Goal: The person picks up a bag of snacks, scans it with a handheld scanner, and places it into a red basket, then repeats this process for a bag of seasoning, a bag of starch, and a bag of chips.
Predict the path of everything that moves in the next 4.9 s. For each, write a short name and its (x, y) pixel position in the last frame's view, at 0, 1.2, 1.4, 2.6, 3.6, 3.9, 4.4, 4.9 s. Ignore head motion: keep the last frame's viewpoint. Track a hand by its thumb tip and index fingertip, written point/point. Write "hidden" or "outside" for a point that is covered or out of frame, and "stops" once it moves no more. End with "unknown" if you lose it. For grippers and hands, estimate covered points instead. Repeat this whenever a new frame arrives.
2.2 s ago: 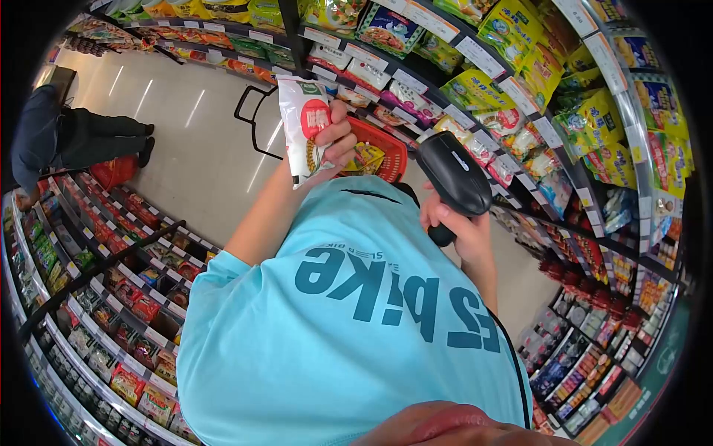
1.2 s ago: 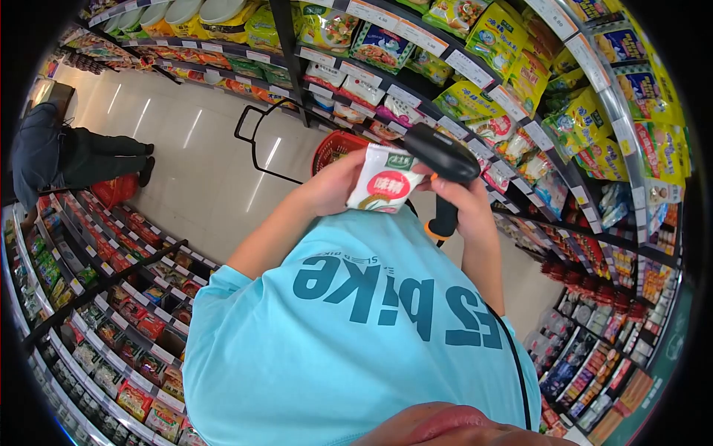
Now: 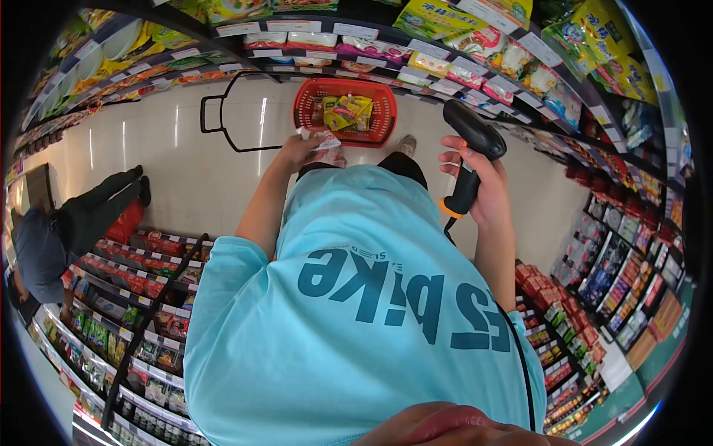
black handheld barcode scanner: (472, 139) (597, 198) (598, 205) (592, 222) stops
small blue seasoning bag with green and orange picture: hidden (633, 129) (633, 129) (633, 129) (635, 137) (634, 136) (639, 148) (641, 167)
left hand: (323, 136)/(323, 137) (591, 155)/(580, 151) (626, 164)/(620, 156) (641, 151)/(633, 146) (647, 151)/(649, 132) (647, 151)/(643, 137) (648, 164)/(641, 154) (662, 182)/(657, 179)
right hand: (469, 151)/(457, 132) (593, 206)/(588, 193) (595, 212)/(590, 200) (588, 227)/(585, 218) stops

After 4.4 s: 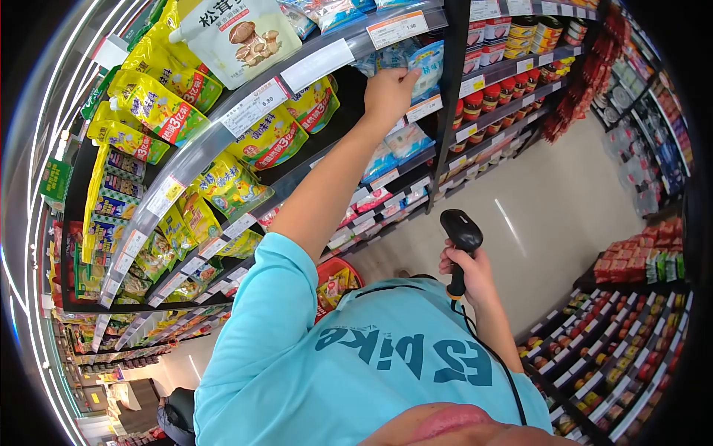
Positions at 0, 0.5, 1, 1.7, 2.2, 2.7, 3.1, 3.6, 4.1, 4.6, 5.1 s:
black handheld barcode scanner: (461, 234) (459, 231) (437, 225) (336, 260) (244, 325) (228, 333) (221, 346) (228, 342) (213, 339) (217, 336) (212, 342)
small blue seasoning bag with green and orange picture: (424, 72) (405, 103) (312, 174) (235, 268) (214, 311) (208, 342) (275, 365) (263, 368) (253, 349) (252, 350) (240, 341)
left hand: (418, 75)/(408, 86) (380, 79)/(394, 83) (311, 159)/(333, 157) (221, 258)/(232, 262) (199, 299)/(200, 305) (186, 333)/(195, 337) (240, 349)/(252, 348) (241, 375)/(243, 359) (238, 373)/(242, 366) (227, 375)/(232, 362) (217, 366)/(223, 356)
right hand: (451, 251)/(448, 243) (449, 249)/(446, 240) (429, 245)/(425, 237) (332, 285)/(331, 267) (249, 350)/(249, 337) (234, 358)/(233, 340) (229, 368)/(224, 346) (237, 365)/(230, 345) (223, 358)/(218, 342) (228, 359)/(221, 335) (219, 354)/(216, 341)

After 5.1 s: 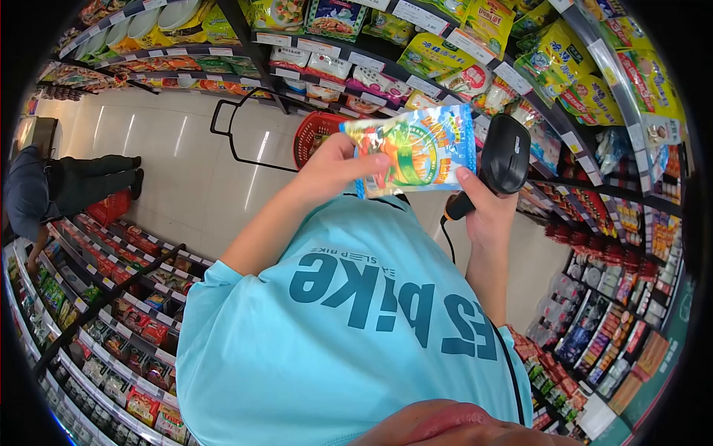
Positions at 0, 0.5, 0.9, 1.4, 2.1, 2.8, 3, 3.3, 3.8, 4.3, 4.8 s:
black handheld barcode scanner: (502, 157) (486, 146) (474, 153) (430, 170) (419, 173) (418, 176) (419, 176) (420, 177) (469, 166) (491, 178) (489, 180)
small blue seasoning bag with green and orange picture: (410, 152) (401, 169) (337, 87) (326, 78) (331, 81) (330, 87) (330, 87) (329, 89) (288, 84) (339, 113) (328, 103)
left hand: (385, 162)/(391, 152) (377, 201)/(386, 189) (350, 117)/(353, 111) (338, 113)/(334, 96) (349, 124)/(344, 101) (348, 130)/(342, 110) (347, 134)/(342, 106) (344, 129)/(342, 106) (285, 98)/(290, 83) (345, 128)/(346, 123) (333, 107)/(331, 102)
right hand: (465, 167)/(482, 151) (445, 168)/(458, 152) (439, 178)/(448, 169) (408, 208)/(412, 183) (402, 211)/(403, 185) (403, 212)/(404, 188) unknown

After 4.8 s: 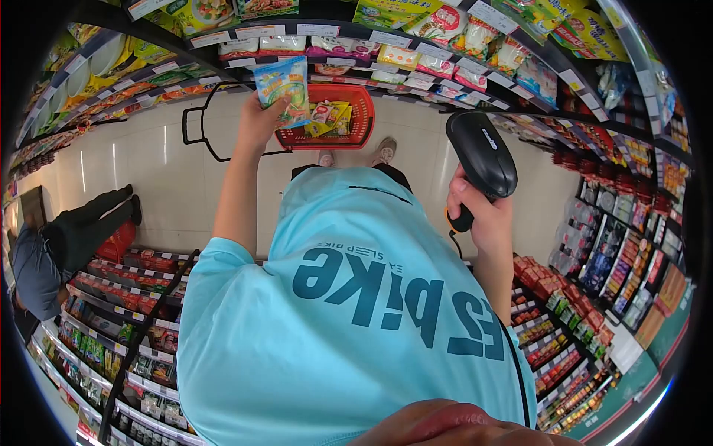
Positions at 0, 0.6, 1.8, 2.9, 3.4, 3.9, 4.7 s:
small blue seasoning bag with green and orange picture: (283, 93) (289, 100) (313, 104) (286, 97) (314, 110) (314, 115) (328, 106)
left hand: (289, 97)/(286, 90) (276, 83)/(312, 78) (309, 111)/(315, 104) (296, 111)/(298, 90) (318, 113)/(320, 106) (296, 100)/(314, 100) (329, 120)/(321, 111)

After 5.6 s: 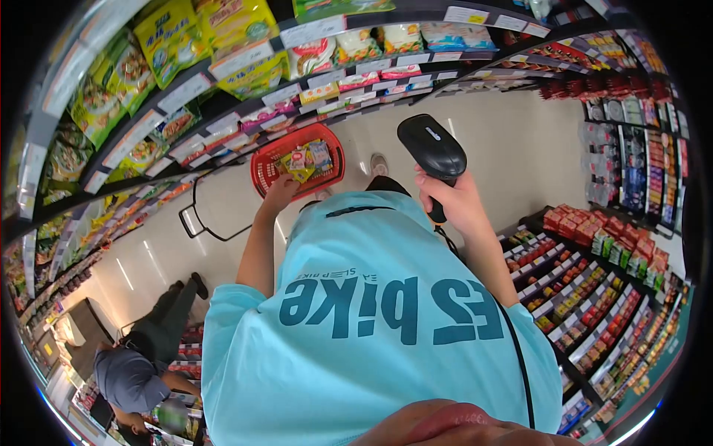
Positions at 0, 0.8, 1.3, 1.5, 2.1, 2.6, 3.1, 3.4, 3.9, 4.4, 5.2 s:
black handheld barcode scanner: (432, 151) (516, 117) (519, 120) (523, 121) (539, 126) (540, 127) (527, 111) (527, 115) (545, 120) (558, 120) (562, 118)
larger blue seasoning bag with red lettering: (443, 37) (443, 37) (443, 37) (447, 36) (467, 35) (481, 61) (507, 107) (505, 122) (516, 127) (523, 130) (527, 129)
left hand: (297, 183)/(295, 177) (430, 88)/(422, 81) (444, 45)/(417, 24) (433, 38)/(406, 22) (454, 33)/(447, 31) (476, 72)/(474, 70) (502, 126)/(493, 118) (498, 153)/(490, 144) (514, 139)/(503, 121) (514, 145)/(507, 130) (525, 130)/(509, 118)
right hand: (420, 180)/(419, 169) (512, 134)/(510, 136) (517, 137)/(514, 137) (522, 138)/(517, 138) (534, 141)/(531, 142) (534, 141)/(529, 137) (525, 115)/(516, 115) (519, 125)/(510, 116) (530, 142)/(529, 122) (544, 136)/(543, 116) (547, 130)/(547, 117)

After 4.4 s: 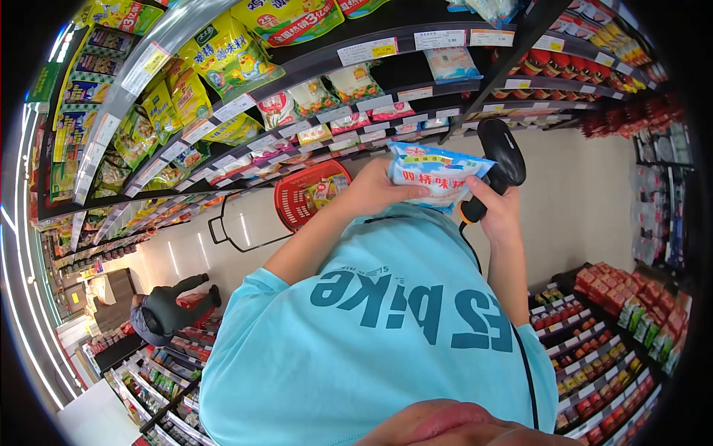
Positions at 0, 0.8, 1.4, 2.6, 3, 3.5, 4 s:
black handheld barcode scanner: (501, 156) (505, 152) (497, 155) (492, 157) (499, 153) (497, 146) (466, 141)
larger blue seasoning bag with red lettering: (435, 176) (433, 176) (427, 183) (429, 184) (431, 180) (426, 171) (397, 165)
left hand: (423, 196)/(424, 177) (424, 177)/(424, 163) (414, 174)/(418, 167) (410, 185)/(412, 176) (407, 174)/(410, 174) (391, 146)/(403, 149) (356, 133)/(372, 136)
right hand: (470, 182)/(481, 153) (471, 173)/(484, 155) (462, 182)/(477, 161) (459, 187)/(471, 169) (464, 183)/(477, 165) (463, 169)/(476, 153) (433, 170)/(444, 152)

